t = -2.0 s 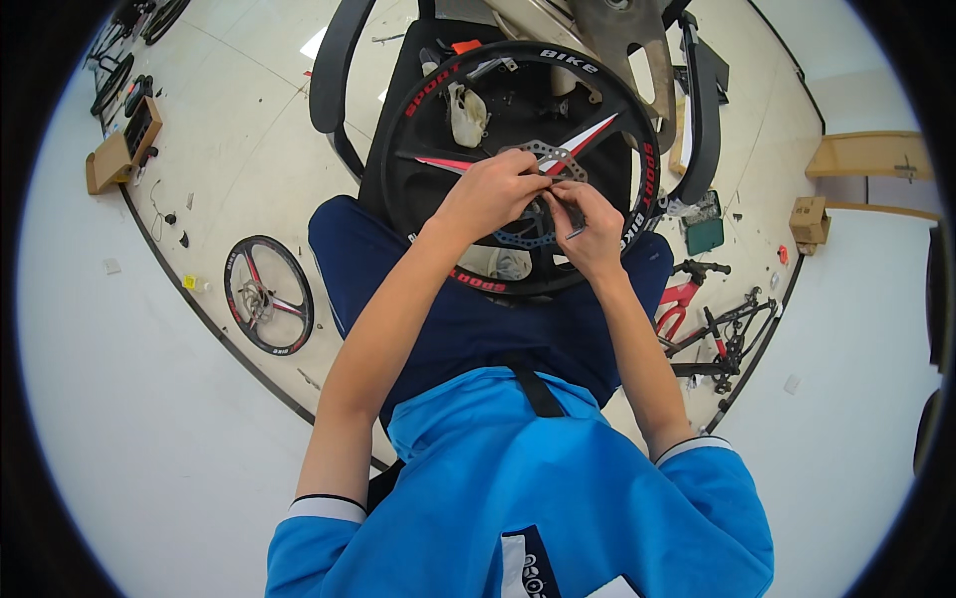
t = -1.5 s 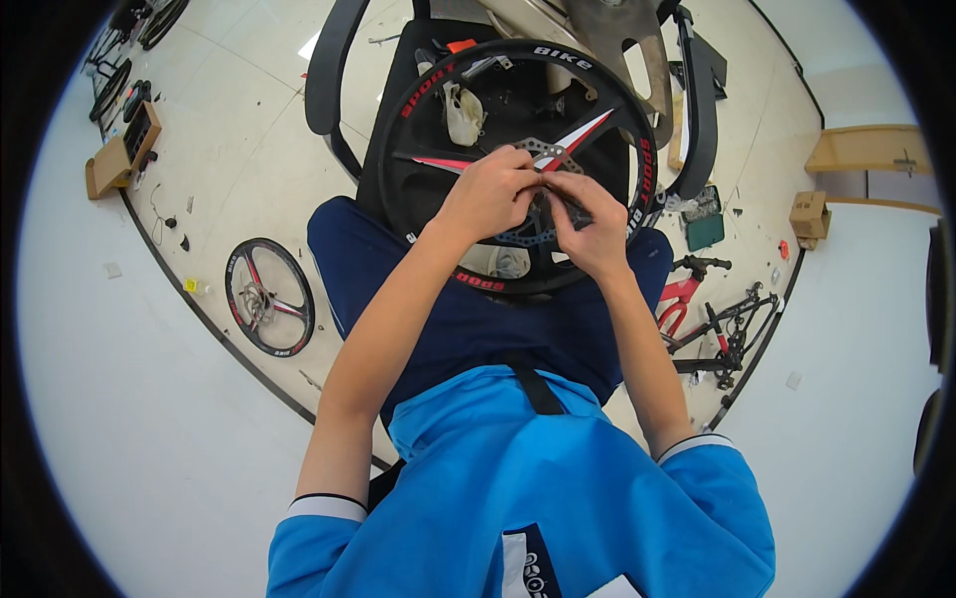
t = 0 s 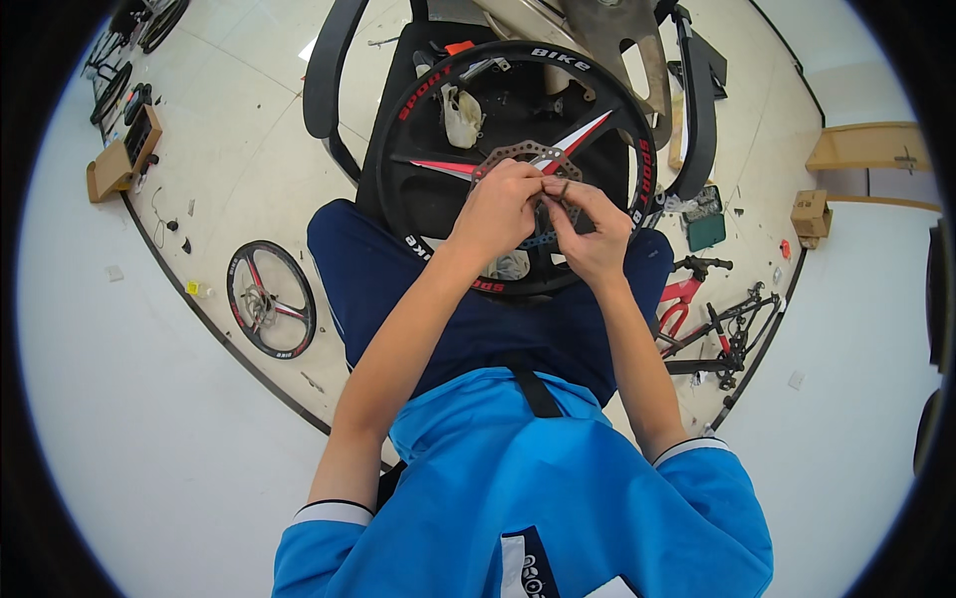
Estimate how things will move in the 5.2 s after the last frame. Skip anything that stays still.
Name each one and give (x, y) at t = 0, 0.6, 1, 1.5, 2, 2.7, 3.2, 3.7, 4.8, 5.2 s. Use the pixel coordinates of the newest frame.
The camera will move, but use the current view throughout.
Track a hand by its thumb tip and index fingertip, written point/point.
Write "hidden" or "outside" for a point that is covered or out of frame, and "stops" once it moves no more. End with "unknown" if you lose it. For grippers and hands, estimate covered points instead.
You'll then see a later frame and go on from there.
black L-shaped hex key: (559, 191) (561, 221) (545, 224) (535, 227) (541, 202) (559, 188) (547, 171) (575, 195) (593, 202) (478, 219)
left hand: (530, 198)/(544, 182) (525, 202)/(544, 187) (533, 211)/(547, 187) (528, 217)/(538, 191) (532, 206)/(536, 187) (534, 192)/(535, 181) (542, 190)/(535, 182) (543, 197)/(536, 189) (553, 207)/(555, 198) (485, 248)/(481, 239)
right hand: (548, 203)/(551, 188) (549, 212)/(542, 191) (546, 215)/(552, 196) (542, 222)/(547, 202) (565, 210)/(566, 196) (561, 196)/(554, 185) (557, 180)/(554, 169) (591, 201)/(601, 194) (562, 176)/(563, 169) (569, 207)/(571, 194)

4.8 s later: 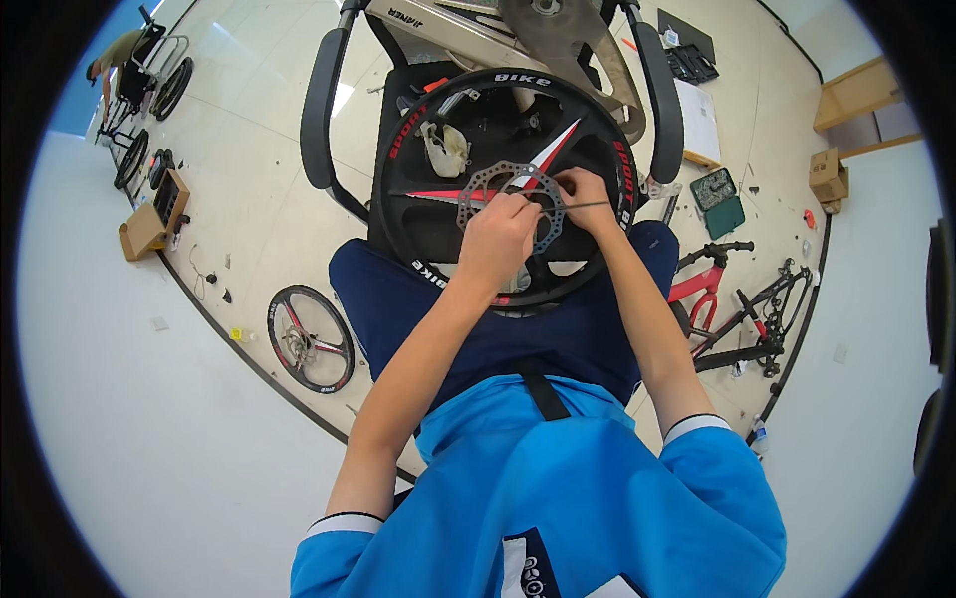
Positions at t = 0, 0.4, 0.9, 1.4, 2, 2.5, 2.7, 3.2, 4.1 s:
black L-shaped hex key: (575, 206) (472, 241) (469, 226) (472, 207) (477, 215) (479, 220) (480, 219) (482, 220) (493, 218)
left hand: (538, 219)/(538, 210) (482, 266)/(478, 258) (478, 251)/(472, 244) (485, 232)/(479, 225) (489, 249)/(484, 243) (488, 253)/(483, 247) (489, 254)/(484, 248) (490, 255)/(485, 249) (497, 252)/(492, 246)
right hand: (555, 188)/(556, 181) (553, 216)/(554, 203) (519, 210)/(509, 200) (516, 205)/(508, 197) (517, 205)/(512, 194) (520, 210)/(513, 200) (518, 210)/(512, 201) (516, 203)/(512, 195) (513, 204)/(511, 197)

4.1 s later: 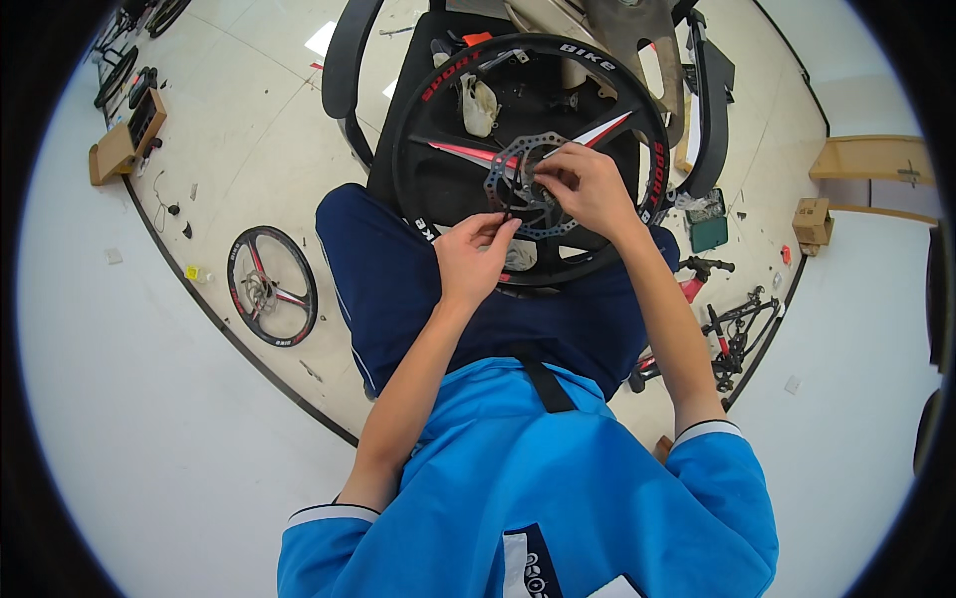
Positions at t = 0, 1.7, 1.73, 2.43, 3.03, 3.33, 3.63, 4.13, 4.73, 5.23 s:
black L-shaped hex key: (514, 188) (546, 137) (546, 138) (555, 154) (577, 172) (574, 172) (568, 185) (574, 184) (577, 204) (572, 198)
left hand: (512, 224)/(505, 216) (536, 178)/(529, 173) (536, 178)/(530, 173) (539, 177)/(533, 170) (538, 183)/(537, 172) (539, 183)/(538, 171) (537, 189)/(538, 171) stops
right hand: (541, 178)/(541, 170) (551, 173)/(545, 162) (555, 172)/(548, 158) (582, 147)/(580, 134) (557, 178)/(557, 170) (557, 178)/(556, 170) (550, 186)/(551, 175) (547, 185)/(558, 182) (552, 196)/(547, 181) (550, 196)/(544, 179)

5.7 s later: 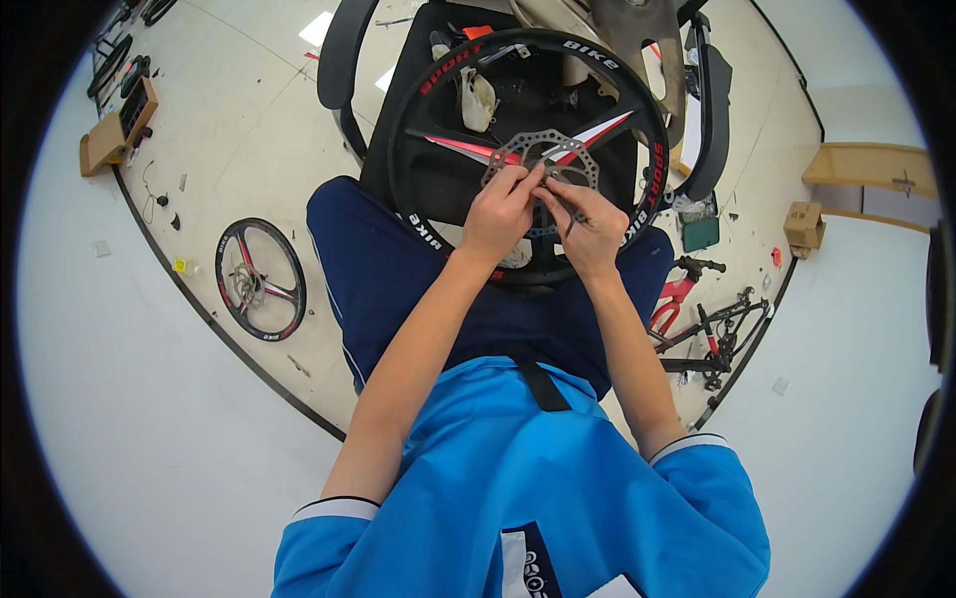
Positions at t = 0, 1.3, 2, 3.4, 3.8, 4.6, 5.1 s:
black L-shaped hex key: (568, 211) (576, 205) (568, 209) (566, 203) (565, 198) (581, 197) (579, 169)
right hand: (542, 192)/(550, 183) (547, 191)/(553, 178) (542, 193)/(547, 181) (541, 191)/(555, 186) (532, 190)/(556, 191) (553, 186)/(550, 170) (592, 173)/(581, 177)

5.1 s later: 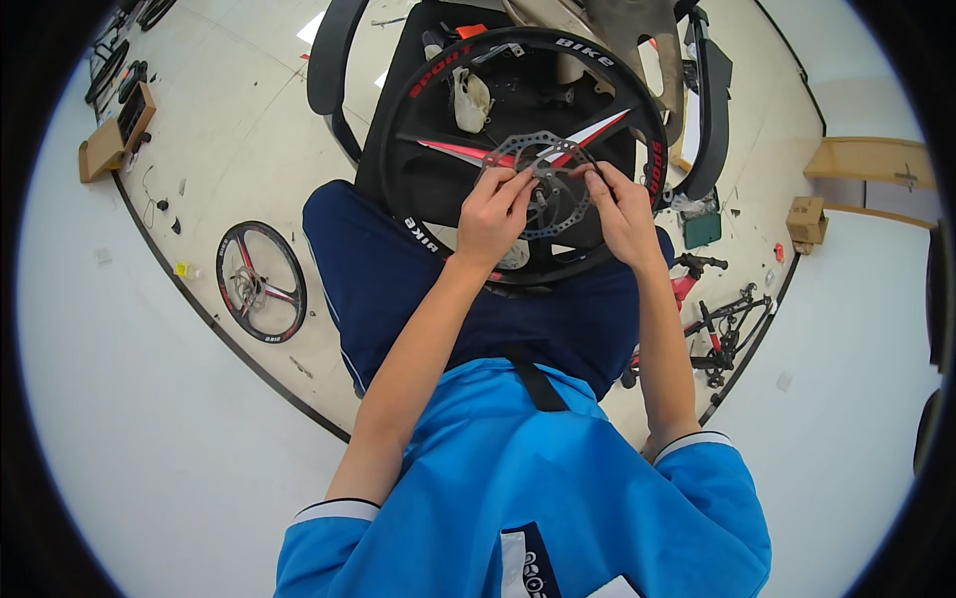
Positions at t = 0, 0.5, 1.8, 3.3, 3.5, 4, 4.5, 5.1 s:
black L-shaped hex key: (574, 169) (564, 184) (585, 215) (602, 178) (588, 168) (607, 144) (602, 144) (592, 194)
small metal bolt: hidden hidden (520, 192) (499, 199) (501, 200) (489, 208) (487, 211) (507, 203)
left hand: (529, 182)/(527, 172) (522, 190)/(525, 179) (506, 186)/(518, 185) (487, 198)/(499, 202) (486, 200)/(497, 205) (476, 205)/(486, 210) (474, 211)/(484, 214) (495, 203)/(505, 209)
right hand: (587, 174)/(576, 177) (571, 187)/(551, 198) (573, 210)/(561, 201) (590, 176)/(594, 172) (576, 170)/(583, 158) (594, 139)/(596, 149) (583, 141)/(582, 145) (573, 201)/(576, 195)

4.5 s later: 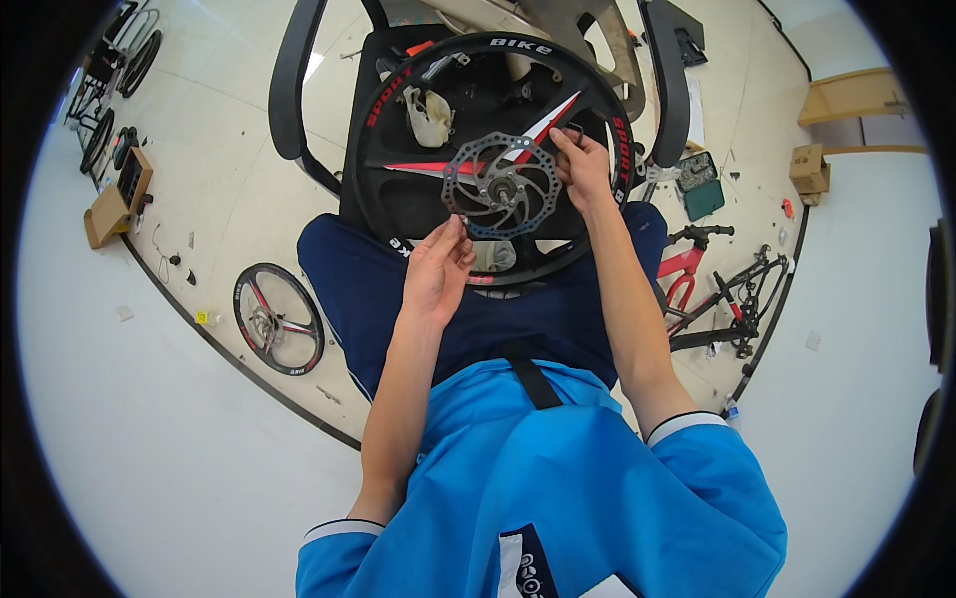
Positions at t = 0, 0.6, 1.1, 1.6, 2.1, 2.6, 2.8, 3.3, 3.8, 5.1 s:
black L-shaped hex key: (571, 132) (561, 182) (527, 199) (521, 168) (520, 172) (520, 163) (526, 154) (532, 141) (541, 166) (531, 195)
small metal bolt: (463, 218) (481, 208) (492, 202) (475, 182) hidden hidden hidden hidden hidden hidden
left hand: (450, 221)/(460, 222) (469, 210)/(481, 213) (483, 198)/(503, 204) (474, 193)/(478, 187) (500, 192)/(495, 183) (503, 192)/(498, 184) (503, 187)/(498, 178) stops
right hand: (551, 132)/(552, 136) (543, 194)/(546, 187) (504, 213)/(505, 195) (513, 178)/(511, 162) (515, 181)/(509, 169) (516, 176)/(511, 168) (513, 173)/(516, 166) (536, 135)/(526, 142) (535, 167)/(527, 165) (515, 198)/(513, 181)

